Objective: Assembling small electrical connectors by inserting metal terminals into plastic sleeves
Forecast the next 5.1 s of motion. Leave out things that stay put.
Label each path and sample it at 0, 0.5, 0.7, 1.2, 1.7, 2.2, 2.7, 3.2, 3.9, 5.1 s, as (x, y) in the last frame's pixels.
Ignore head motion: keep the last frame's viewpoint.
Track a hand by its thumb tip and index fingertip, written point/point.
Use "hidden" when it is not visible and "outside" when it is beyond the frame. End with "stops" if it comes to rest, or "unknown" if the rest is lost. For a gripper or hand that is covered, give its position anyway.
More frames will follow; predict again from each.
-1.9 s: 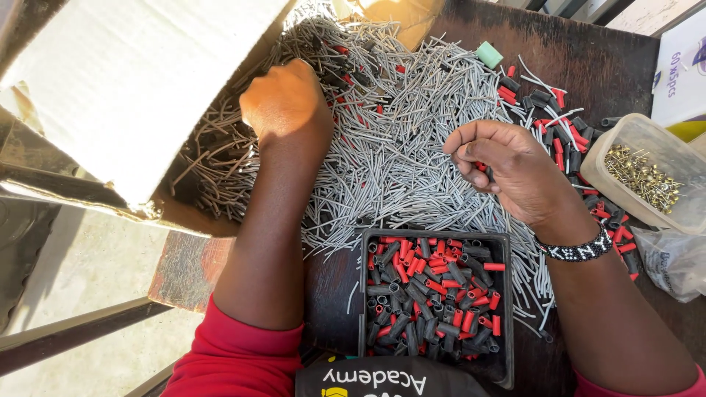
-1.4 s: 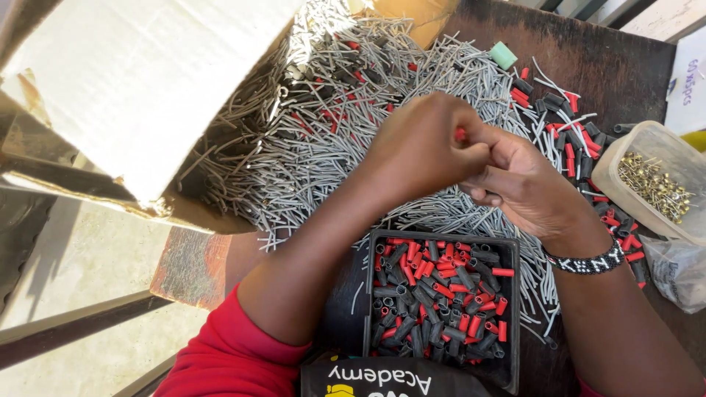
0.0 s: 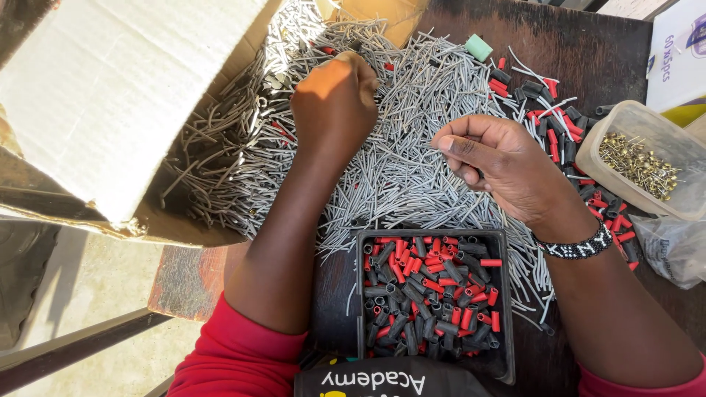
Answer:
handful of red and black sleeves: hidden hidden hidden hidden hidden hidden (593, 109) (701, 94) hidden hidden
small bunch of red and black sleeves: hidden (411, 112) (384, 93) (397, 98) (411, 103) (427, 109) (424, 109) hidden hidden hidden
left hand: (364, 89)/(369, 92) (451, 119)/(446, 124) (410, 95)/(411, 95) (363, 87)/(364, 93) (347, 102)/(362, 94) (466, 104)/(460, 111) (466, 111)/(458, 112) (422, 114)/(423, 109) (409, 113)/(424, 110) (415, 129)/(424, 138)
right hand: (443, 143)/(436, 147) (455, 118)/(445, 125) (453, 125)/(446, 135) (451, 150)/(439, 155) (456, 142)/(444, 150) (487, 102)/(479, 108) (537, 100)/(540, 104) (632, 93)/(642, 90) (457, 129)/(442, 120) (472, 106)/(469, 103)

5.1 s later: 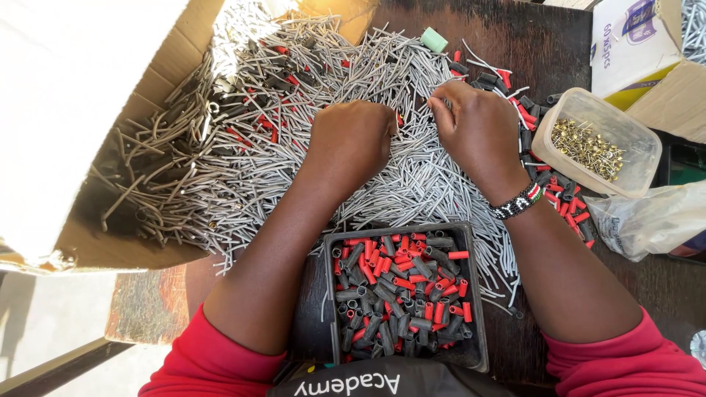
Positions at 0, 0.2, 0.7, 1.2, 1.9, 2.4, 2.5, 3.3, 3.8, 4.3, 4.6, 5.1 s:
handful of red and black sleeves: hidden hidden hidden (467, 122) (449, 134) (438, 141) (442, 131) (427, 138) (408, 177) (445, 137) (440, 138) (432, 142)
left hand: (379, 128)/(388, 137) (372, 114)/(384, 118) (366, 112)/(376, 113) (374, 123)/(380, 132) (361, 119)/(378, 120) (379, 138)/(382, 141) (375, 136)/(377, 137) (347, 123)/(361, 133) (363, 157)/(368, 149) (343, 134)/(366, 135) (373, 136)/(381, 124) (379, 143)/(389, 127)
right hand: (433, 102)/(430, 99) (424, 105)/(420, 105) (443, 108)/(435, 106) (451, 105)/(450, 97) (417, 130)/(409, 128) (410, 157)/(409, 147) (416, 145)/(418, 136) (402, 137)/(401, 135) (378, 199)/(377, 179) (420, 143)/(419, 143) (407, 143)/(409, 126) (410, 142)/(407, 133)

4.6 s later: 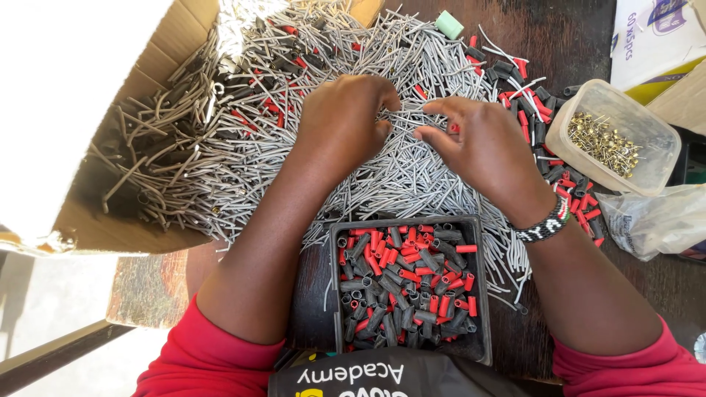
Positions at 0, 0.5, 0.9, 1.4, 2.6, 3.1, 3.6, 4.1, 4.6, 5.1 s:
handful of red and black sleeves: (453, 128) (445, 131) (455, 124) (508, 104) hidden (676, 139) (675, 143) (653, 154) (481, 265) hidden
small bunch of red and black sleeves: hidden hidden hidden hidden hidden hidden (409, 115) (417, 117) (424, 125) (462, 173)
left hand: (384, 123)/(392, 111) (390, 131)/(400, 114) (393, 130)/(399, 105) (394, 124)/(391, 95) (375, 128)/(395, 137) (396, 129)/(400, 131) (446, 124)/(431, 131) (466, 120)/(434, 141) (467, 123)/(421, 135) (495, 114)/(528, 159)
right hand: (418, 132)/(421, 114) (421, 131)/(419, 121) (435, 124)/(429, 123) (469, 103)/(463, 104) outside/(699, 65) (681, 108)/(662, 92) (678, 114)/(656, 93) (656, 121)/(632, 117) (492, 233)/(448, 246) (527, 162)/(514, 168)

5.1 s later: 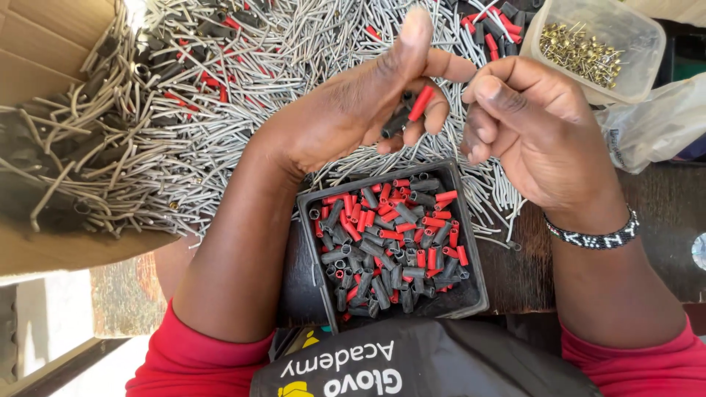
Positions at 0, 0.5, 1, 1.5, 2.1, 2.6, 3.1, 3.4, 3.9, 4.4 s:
small bunch of red and black sleeves: (408, 111) (433, 185) hidden hidden hidden hidden hidden hidden hidden hidden
small bunch of grey wire pieces: hidden hidden hidden hidden (465, 123) (478, 87) (436, 80) (457, 76) (483, 45) outside
left hand: (419, 25)/(486, 82) (459, 210)/(518, 171) (420, 232)/(450, 219) (423, 113)/(429, 105) (400, 113)/(402, 83) (445, 99)/(438, 56) (446, 88)/(437, 79) (458, 70)/(446, 82) (466, 74)/(468, 62) (381, 126)/(376, 88)
right hand: (485, 86)/(473, 97) (491, 65)/(482, 83) (509, 51)/(507, 61) (452, 110)/(465, 115) (465, 127)/(462, 125) (471, 94)/(469, 89) (450, 93)/(449, 81) (454, 94)/(446, 86) (459, 99)/(435, 99) outside

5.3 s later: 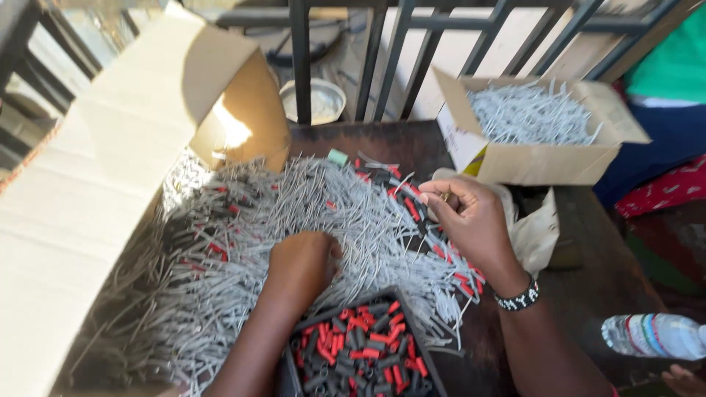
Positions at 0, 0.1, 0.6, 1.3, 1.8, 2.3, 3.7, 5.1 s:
left hand: (333, 266)/(335, 263) (333, 263)/(333, 265) (327, 267)/(329, 265) (333, 253)/(334, 260) (334, 250)/(336, 252) (335, 245)/(337, 246) (339, 250)/(340, 249) (341, 246)/(343, 248)
right hand: (424, 192)/(421, 185) (411, 205)/(409, 196) (380, 235)/(385, 218) (409, 226)/(399, 221) (405, 224)/(401, 219) (375, 233)/(371, 233) (386, 227)/(380, 224) (446, 187)/(441, 183)

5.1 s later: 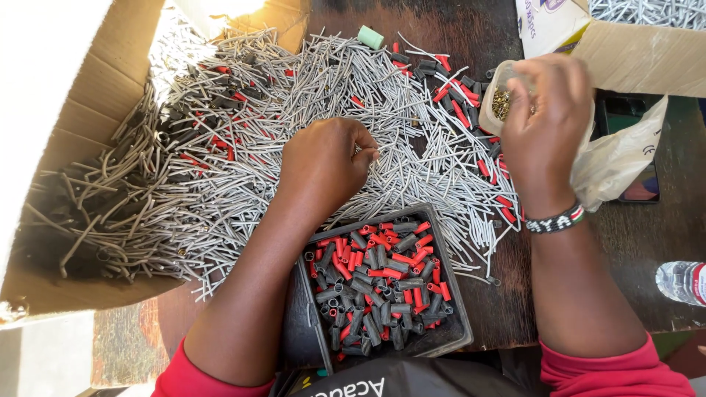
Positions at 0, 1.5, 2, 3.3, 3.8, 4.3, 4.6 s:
grey wire piece with brass terminal: hidden hidden hidden (407, 134) (396, 128) (414, 155) (410, 160)
left hand: (368, 154)/(371, 156) (357, 138)/(358, 144) (362, 141)/(363, 146) (393, 137)/(397, 137) (377, 131)/(379, 137) (412, 154)/(408, 167) (419, 168)/(416, 164)
right hand: (519, 82)/(515, 75) (462, 101)/(458, 105) (456, 124)/(451, 127) (425, 142)/(427, 147) (512, 97)/(507, 93) (410, 161)/(404, 138) (415, 157)/(409, 153)

